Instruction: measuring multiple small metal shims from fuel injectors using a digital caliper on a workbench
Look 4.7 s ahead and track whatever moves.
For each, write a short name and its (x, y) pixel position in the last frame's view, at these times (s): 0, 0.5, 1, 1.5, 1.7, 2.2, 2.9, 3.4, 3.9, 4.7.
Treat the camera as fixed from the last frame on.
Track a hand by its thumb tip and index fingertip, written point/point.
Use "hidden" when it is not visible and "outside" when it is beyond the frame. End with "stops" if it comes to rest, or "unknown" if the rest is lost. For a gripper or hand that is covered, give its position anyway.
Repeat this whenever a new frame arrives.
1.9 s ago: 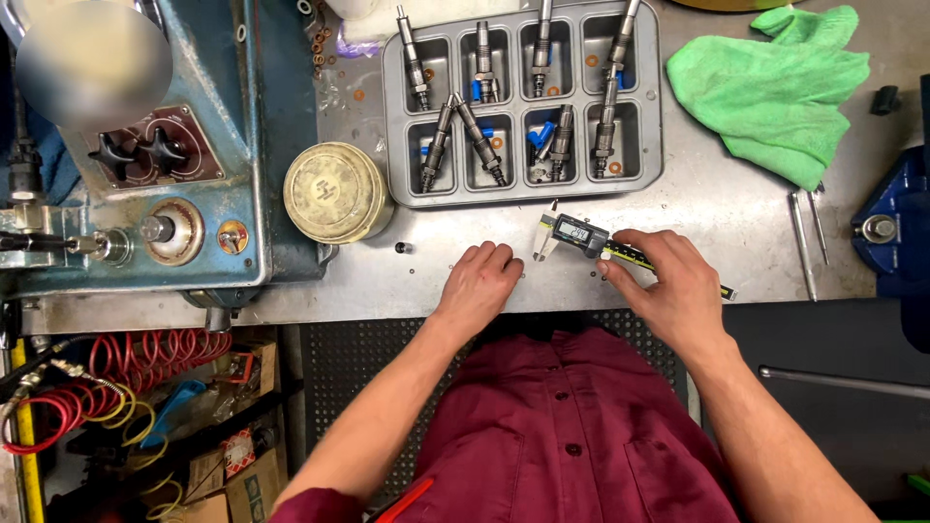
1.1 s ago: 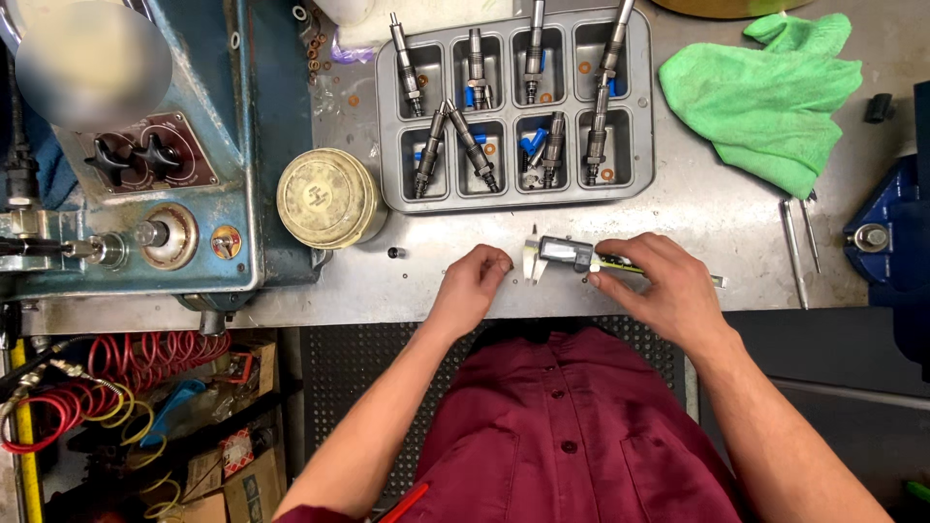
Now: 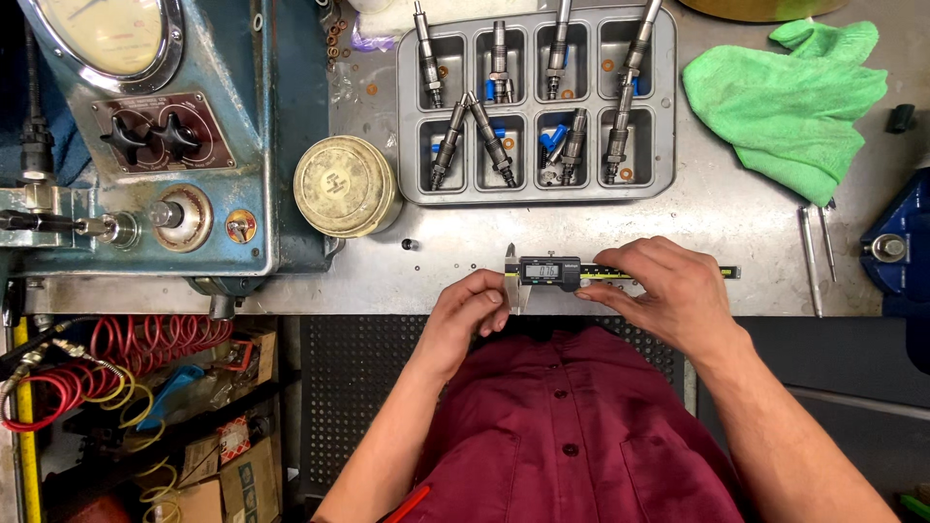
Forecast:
digital caliper: (613, 272) (589, 252) (597, 257) (578, 257) (569, 260) (567, 262) (540, 278) (552, 272) (560, 256) (637, 256)
small metal shim: (514, 307) (451, 305) (424, 269) stops
small metal shim: (417, 267) (417, 267) (412, 266) (408, 265) (407, 267) (414, 305) (467, 329) (473, 300) (410, 269) (408, 267)
left hand: (499, 295)/(510, 296) (461, 308)/(462, 303) (421, 281)/(421, 271) (411, 270)/(409, 273) (408, 275)/(411, 274) (423, 319)/(422, 304) (457, 312)/(460, 317) (467, 300)/(471, 302) (411, 282)/(413, 272) (522, 283)/(524, 278)
right hand: (581, 291)/(593, 264) (559, 267)/(567, 240) (568, 270)/(578, 244) (551, 273)/(559, 247) (543, 276)/(550, 249) (544, 275)/(550, 251) (521, 299)/(518, 271) (524, 289)/(533, 263) (533, 268)/(540, 233) (608, 264)/(624, 235)

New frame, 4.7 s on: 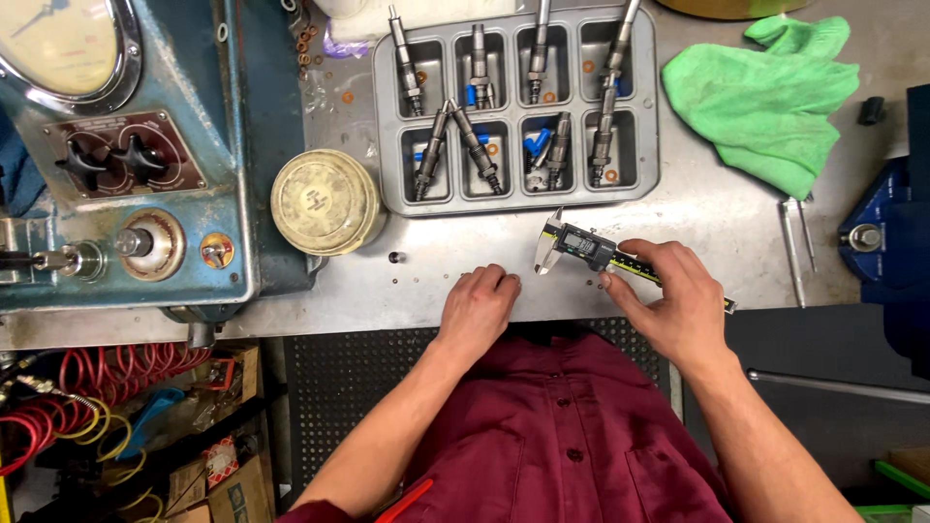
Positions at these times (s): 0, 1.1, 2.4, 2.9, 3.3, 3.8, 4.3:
digital caliper: (631, 264) (670, 263) (646, 247) (686, 247) (720, 248) (696, 262) (675, 269)
small metal shim: (511, 279) (569, 313) (496, 281) (491, 277) stops
small metal shim: hidden hidden hidden (603, 283) (603, 285) (577, 277) (577, 310)
left hand: (513, 292)/(515, 287) (560, 290)/(562, 289) (504, 298)/(502, 291) (510, 286)/(506, 275) (597, 286)/(591, 288) (569, 279)/(572, 282) (564, 287)/(564, 295)
right hand: (601, 273)/(617, 245) (642, 285)/(650, 257) (617, 267)/(626, 241) (657, 263)/(671, 240) (687, 257)/(707, 235) (672, 278)/(683, 253) (647, 288)/(657, 262)

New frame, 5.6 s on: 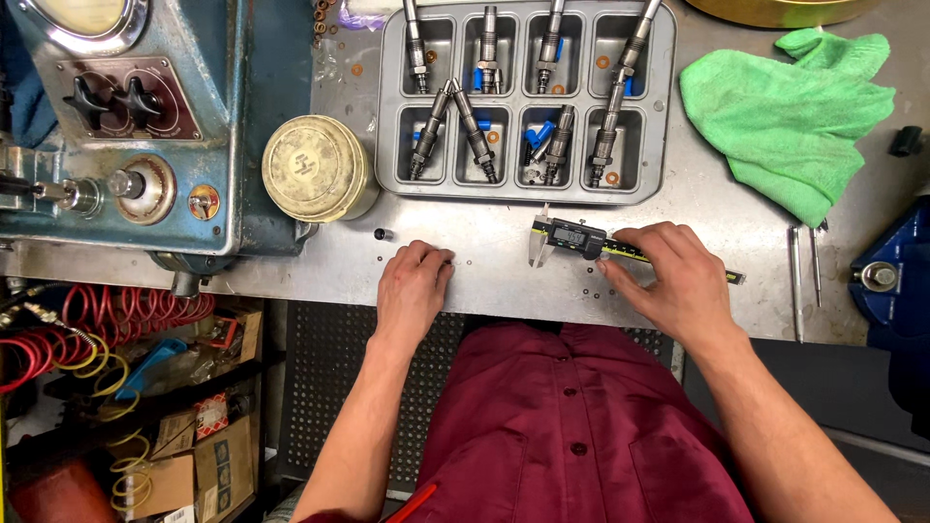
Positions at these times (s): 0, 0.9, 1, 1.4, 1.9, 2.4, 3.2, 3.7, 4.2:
digital caliper: (631, 251) (695, 246) (698, 251) (707, 256) (656, 265) (599, 275) (577, 295) (681, 314) (722, 336)
small metal shim: (590, 268) (590, 268) (589, 267) (584, 262) (553, 292) (504, 296) (414, 259) stops
small metal shim: (584, 291) (584, 291) (584, 291) (584, 291) (584, 291) hidden hidden (560, 291) (586, 293)
left hand: (449, 272)/(449, 262) (582, 277)/(579, 270) (589, 276)/(585, 273) (576, 266)/(578, 263) (548, 270)/(551, 280) (502, 295)/(504, 295) (413, 269)/(415, 261) (555, 298)/(552, 291) (574, 296)/(577, 297)
right hand: (599, 262)/(614, 237) (659, 254)/(679, 230) (662, 259)/(684, 235) (673, 265)/(692, 243) (627, 279)/(641, 254) (559, 288)/(581, 264) (547, 301)/(564, 281) (642, 308)/(671, 295) (679, 325)/(712, 317)

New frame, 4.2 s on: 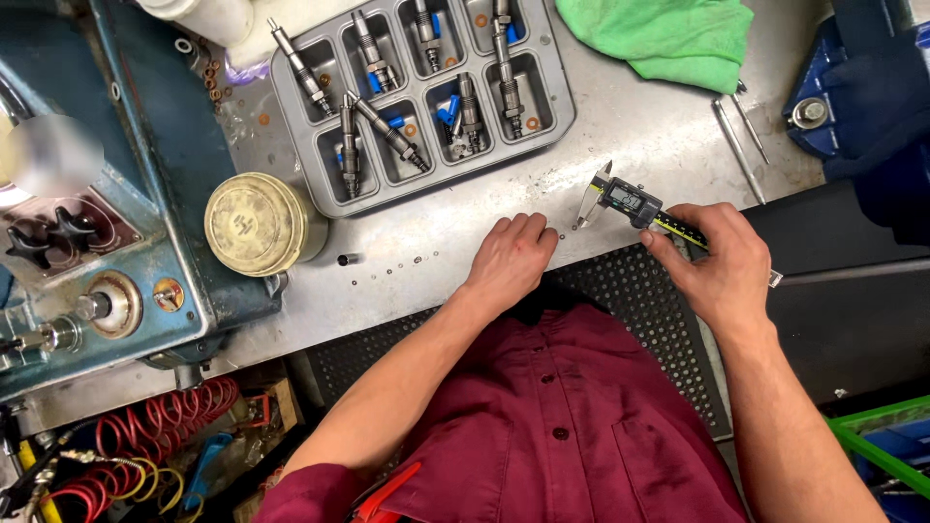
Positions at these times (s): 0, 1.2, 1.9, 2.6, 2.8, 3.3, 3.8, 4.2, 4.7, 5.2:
digital caliper: (680, 228) (606, 230) (588, 224) (545, 223) (554, 224) (598, 219) (607, 218) (599, 217) (656, 211) (682, 223)
small metal shim: (552, 240) (515, 270) (498, 247) (373, 278) (376, 277) (370, 284) (353, 285) stops
left hand: (541, 246)/(544, 246) (504, 252)/(505, 259) (500, 248)/(497, 251) (373, 292)/(372, 283) (376, 291)/(374, 281) (375, 299)/(370, 288) (372, 311)/(373, 291) (360, 314)/(357, 297) (511, 262)/(513, 253) (556, 270)/(557, 258)
right hand: (639, 234)/(664, 214) (571, 244)/(587, 218) (550, 241)/(572, 215) (519, 239)/(529, 213) (528, 240)/(537, 215) (568, 232)/(579, 207) (581, 230)/(594, 205) (573, 229)/(583, 204) (622, 220)/(640, 196) (644, 229)/(667, 208)

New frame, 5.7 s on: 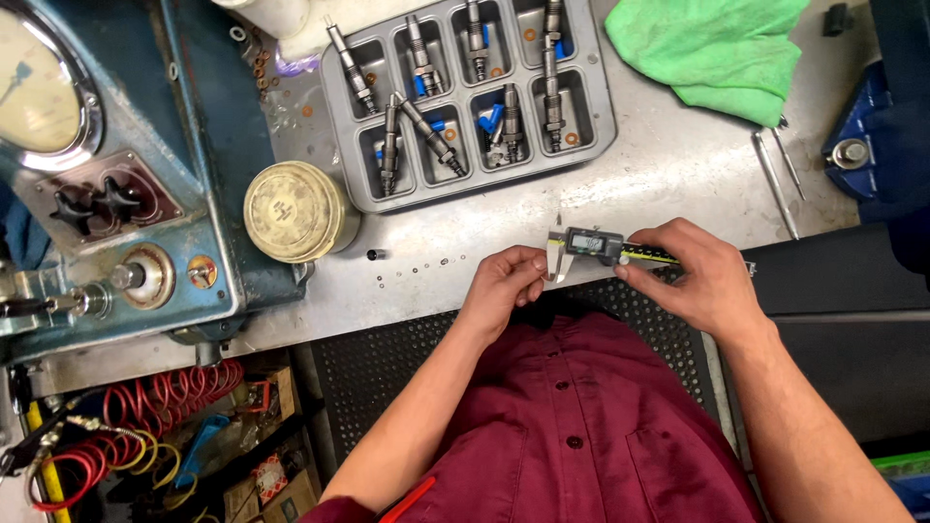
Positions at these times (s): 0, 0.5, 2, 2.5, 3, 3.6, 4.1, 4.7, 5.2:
digital caliper: (645, 253) (584, 254) (592, 231) (699, 245) (739, 261) (647, 262) (601, 255) (528, 243) (549, 241)
small metal shim: (549, 276) (505, 301) (396, 285) (380, 288) stops
small metal shim: hidden hidden hidden (598, 239) (594, 279) (553, 291) (521, 300) (382, 290) (361, 286)
left hand: (541, 266)/(546, 265) (491, 284)/(495, 290) (404, 298)/(400, 284) (594, 256)/(594, 252) (591, 284)/(594, 277) (546, 274)/(549, 279) (501, 288)/(506, 296) (391, 304)/(393, 295) (357, 304)/(358, 293)
right hand: (622, 266)/(631, 240) (553, 275)/(566, 248) (567, 244)/(578, 221) (659, 248)/(687, 231) (700, 257)/(729, 245) (625, 280)/(631, 253) (568, 276)/(588, 249) (509, 262)/(517, 236) (529, 257)/(540, 233)

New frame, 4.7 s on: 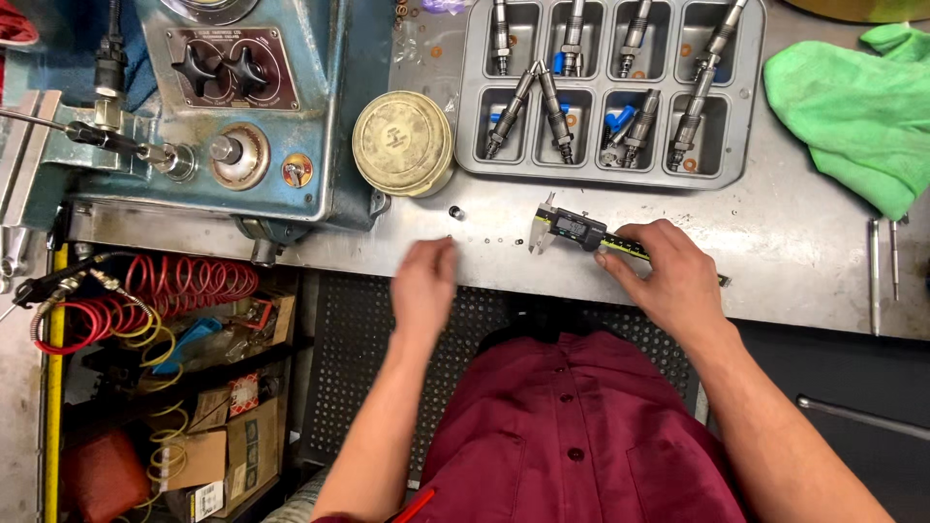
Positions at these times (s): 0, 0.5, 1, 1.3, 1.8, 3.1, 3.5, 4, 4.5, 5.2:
digital caliper: (626, 247) (643, 252) (696, 252) (803, 257) (864, 311) (808, 261) (754, 235) (696, 217) (669, 242) (651, 250)
small metal shim: (448, 247) (427, 236) (422, 242) (431, 244) stops
small metal shim: hidden hidden hidden hidden (725, 207) (680, 263) (642, 246) (515, 263) (476, 242) (468, 264)
left hand: (457, 262)/(460, 255) (421, 252)/(426, 241) (422, 253)/(424, 244) (528, 230)/(532, 218) (705, 223)/(721, 211) (677, 239)/(678, 246) (644, 232)/(636, 238) (526, 271)/(524, 266) (472, 251)/(474, 243) (467, 277)/(468, 270)
right hand: (600, 259)/(616, 237) (617, 261)/(637, 242) (670, 260)/(691, 240) (758, 258)/(793, 244) (820, 304)/(859, 294) (760, 264)/(796, 250) (707, 240)/(741, 225) (656, 227)/(680, 202) (635, 249)/(656, 228) (622, 256)/(640, 235)

